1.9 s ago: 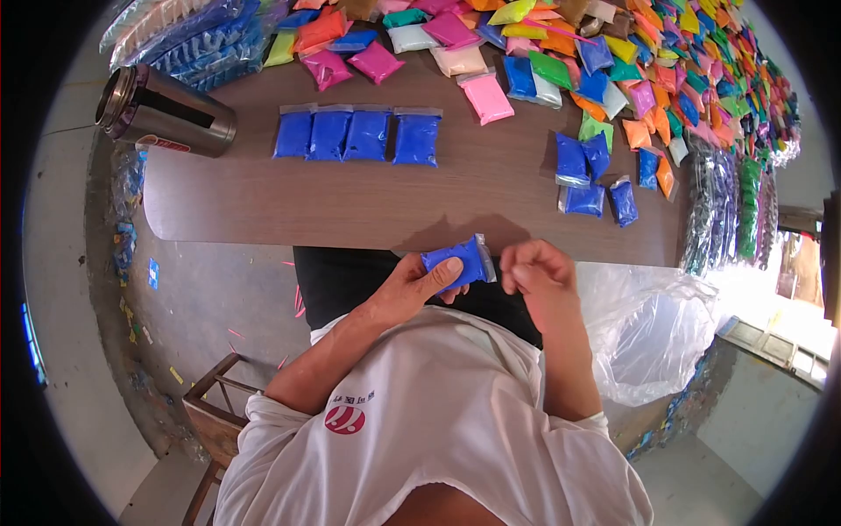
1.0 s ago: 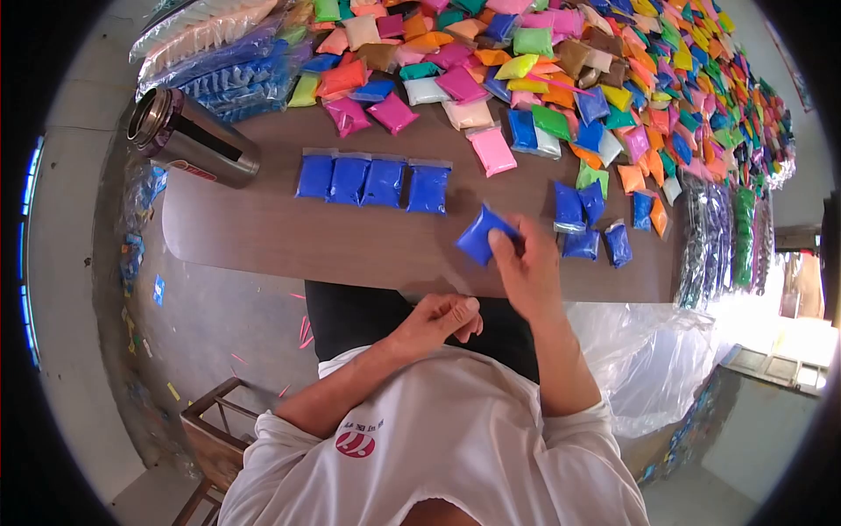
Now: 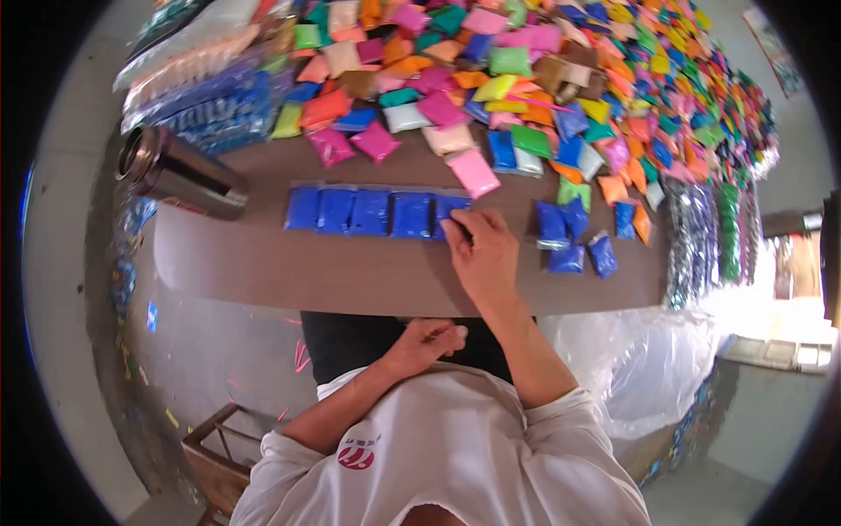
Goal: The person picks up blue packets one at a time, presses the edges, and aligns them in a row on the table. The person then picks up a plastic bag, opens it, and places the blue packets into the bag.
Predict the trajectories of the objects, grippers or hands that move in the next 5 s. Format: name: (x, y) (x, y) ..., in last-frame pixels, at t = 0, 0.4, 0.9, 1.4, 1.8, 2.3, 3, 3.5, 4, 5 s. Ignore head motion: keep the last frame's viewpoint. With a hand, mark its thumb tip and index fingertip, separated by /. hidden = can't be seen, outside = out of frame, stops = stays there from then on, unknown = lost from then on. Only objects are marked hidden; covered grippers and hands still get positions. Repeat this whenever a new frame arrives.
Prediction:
blue packet: (552, 225) (553, 223) (482, 309) (465, 327) (474, 320) (482, 334) (488, 222) stops
blue packet: (576, 218) (576, 218) (576, 218) (576, 218) (576, 218) (576, 218) (576, 218) (576, 218) (569, 216) (521, 277)
left hand: (461, 331)/(458, 348) (463, 336)/(457, 354) (446, 322)/(458, 355) (466, 335)/(473, 347) (466, 327)/(486, 341) (458, 319)/(475, 374) (467, 325)/(459, 354) (467, 321)/(458, 342) (468, 329)/(457, 349) (454, 316)/(462, 353)
right hand: (451, 223)/(458, 218) (549, 234)/(570, 225) (500, 320)/(492, 288) (499, 329)/(497, 315) (503, 333)/(489, 316) (493, 342)/(481, 311) (503, 213)/(520, 208) (496, 217)/(506, 225) (575, 223)/(592, 217) (521, 281)/(528, 272)

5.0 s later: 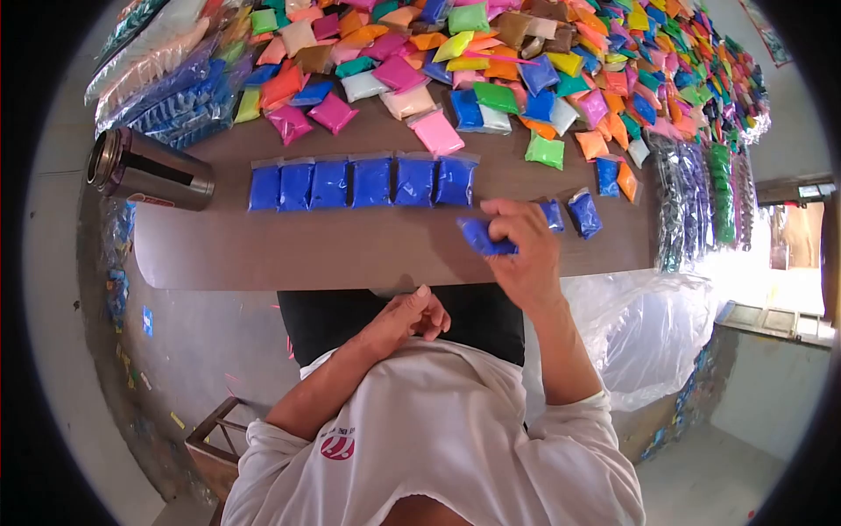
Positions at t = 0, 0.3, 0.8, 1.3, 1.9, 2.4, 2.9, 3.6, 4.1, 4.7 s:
blue packet: (486, 237) (454, 285) (460, 288) (465, 293) (470, 283) (512, 188) (497, 179) stops
blue packet: (548, 217) (548, 217) (548, 217) (548, 217) (548, 217) (548, 217) (548, 217) (534, 247) (521, 264) (536, 183)
left hand: (422, 284)/(436, 324) (418, 281)/(441, 324) (437, 288)/(439, 314) (466, 315)/(462, 321) (466, 302)/(467, 314) (469, 302)/(460, 325) (456, 300)/(449, 322) (463, 305)/(453, 327) (485, 305)/(480, 326) (467, 299)/(459, 324)
right hand: (490, 243)/(495, 231) (461, 291)/(455, 287) (476, 307)/(476, 254) (481, 285)/(466, 276) (484, 284)/(473, 267) (516, 190)/(527, 169) (527, 173)/(536, 154) (536, 260)/(545, 237) (523, 270)/(527, 263) (543, 191)/(556, 179)

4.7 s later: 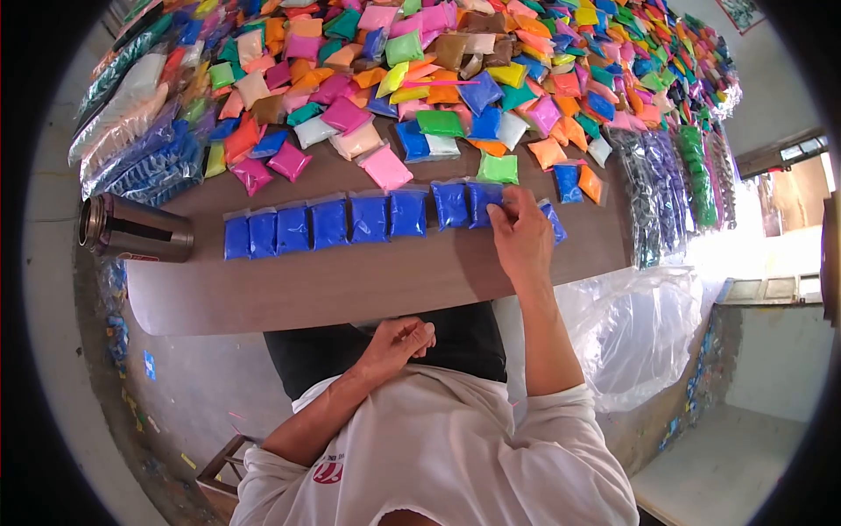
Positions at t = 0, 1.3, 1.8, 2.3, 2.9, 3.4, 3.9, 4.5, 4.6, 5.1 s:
blue packet: (555, 224) (485, 298) (471, 311) (528, 210) (521, 213) stops
left hand: (432, 325)/(429, 349) (432, 332)/(431, 355) (443, 342)/(443, 357) (412, 330)/(410, 350) (385, 312)/(382, 321) (381, 305)/(384, 312) (377, 304)/(383, 313) (373, 302)/(380, 311) (374, 302)/(381, 313) (371, 300)/(378, 306)
right hand: (495, 210)/(508, 196) (485, 300)/(496, 297) (472, 312)/(475, 302) (529, 207)/(542, 196) (521, 208)/(527, 202) (488, 205)/(502, 197) (415, 220)/(427, 207) (329, 234)/(337, 226) (313, 236)/(320, 226) (255, 249)/(256, 232)

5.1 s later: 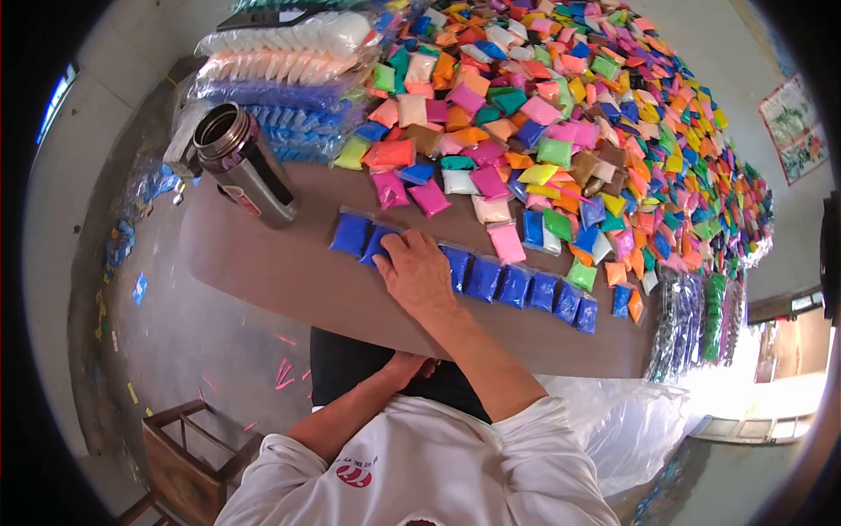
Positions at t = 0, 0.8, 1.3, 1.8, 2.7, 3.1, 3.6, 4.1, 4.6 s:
blue packet: (593, 210) (593, 210) (590, 214) (551, 321) (518, 367) (620, 332) (605, 319) stops
light blue packet: (622, 301) (622, 301) (622, 301) (622, 301) (622, 301) (622, 301) (622, 301) (630, 274) hidden
orange packet: (636, 306) (636, 306) (636, 306) (636, 306) (636, 306) (636, 306) (636, 306) (640, 279) hidden
left hand: (439, 343)/(439, 349) (439, 355)/(433, 360) (443, 351)/(438, 356) (457, 362)/(451, 371) (516, 374)/(510, 388) (523, 378)/(505, 396) (493, 339)/(481, 365) (481, 323)/(473, 348) (467, 313)/(471, 340)
right hand: (380, 261)/(388, 246) (561, 260)/(563, 253) (595, 227)/(601, 200) (557, 325)/(555, 315) (527, 372)/(520, 376) (622, 333)/(619, 334) (609, 319)/(615, 319) (628, 289)/(643, 280) (631, 273)/(634, 266)

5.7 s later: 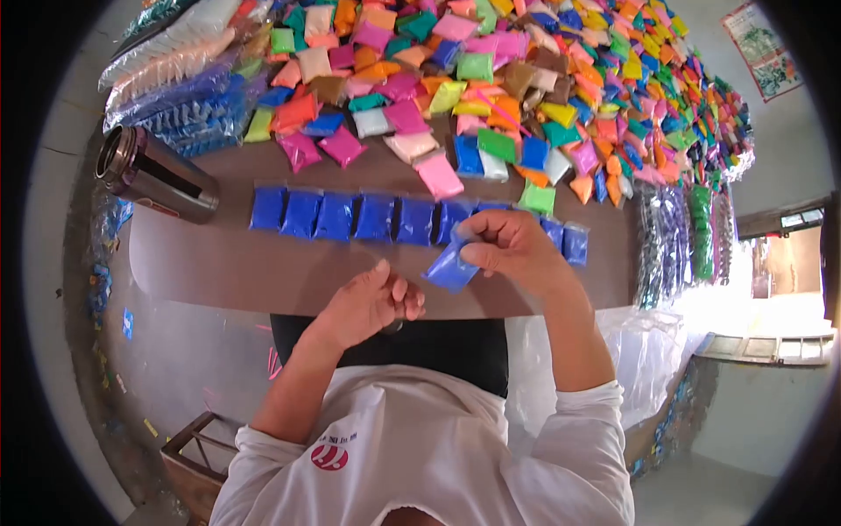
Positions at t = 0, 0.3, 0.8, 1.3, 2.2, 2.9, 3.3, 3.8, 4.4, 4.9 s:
blue packet: (452, 263) (421, 287) (421, 275) (422, 273) (609, 249) (597, 251) stops
blue packet: (445, 54) (445, 54) (445, 54) (445, 54) (445, 54) (445, 54) (445, 54) (448, 51) (454, 257) (427, 278)
left hand: (378, 258)/(395, 297) (392, 268)/(418, 296) (408, 285)/(432, 302) (412, 288)/(430, 305) (405, 280)/(407, 312) (394, 267)/(400, 300) (390, 270)/(396, 304) (377, 277)/(386, 310) (386, 267)/(398, 303) (395, 273)/(420, 309)
right hand: (467, 248)/(459, 238) (422, 273)/(415, 262) (417, 250)/(420, 246) (419, 272)/(415, 264) (610, 252)/(605, 277) (606, 253)/(623, 245) (534, 132)/(537, 127) (440, 59)/(462, 66) (468, 263)/(462, 240) (436, 276)/(429, 260)

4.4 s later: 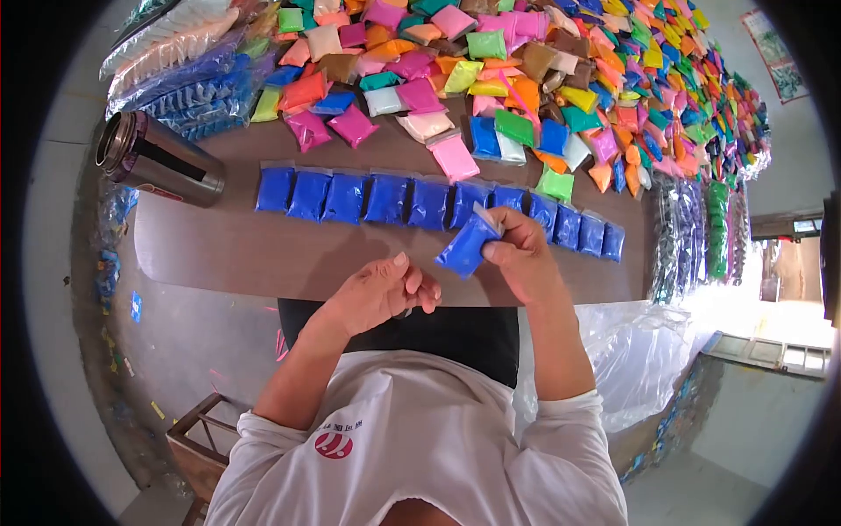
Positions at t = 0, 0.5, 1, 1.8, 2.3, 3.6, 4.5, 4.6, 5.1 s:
blue packet: (468, 243) (439, 264) (440, 264) (448, 268) (437, 263) (434, 260) (633, 252) stops
left hand: (396, 252)/(408, 290) (406, 258)/(431, 296) (418, 278)/(438, 292) (429, 278)/(440, 299) (435, 284)/(447, 293) (430, 281)/(441, 292) (429, 274)/(425, 305) (431, 269)/(428, 301) (428, 250)/(427, 286)
right hand: (483, 250)/(478, 226) (449, 262)/(442, 246) (442, 274)/(432, 260) (451, 274)/(439, 278) (450, 285)/(447, 295) (438, 268)/(435, 270) (642, 252)/(646, 250) (640, 256)/(653, 251) (632, 254)/(636, 247)

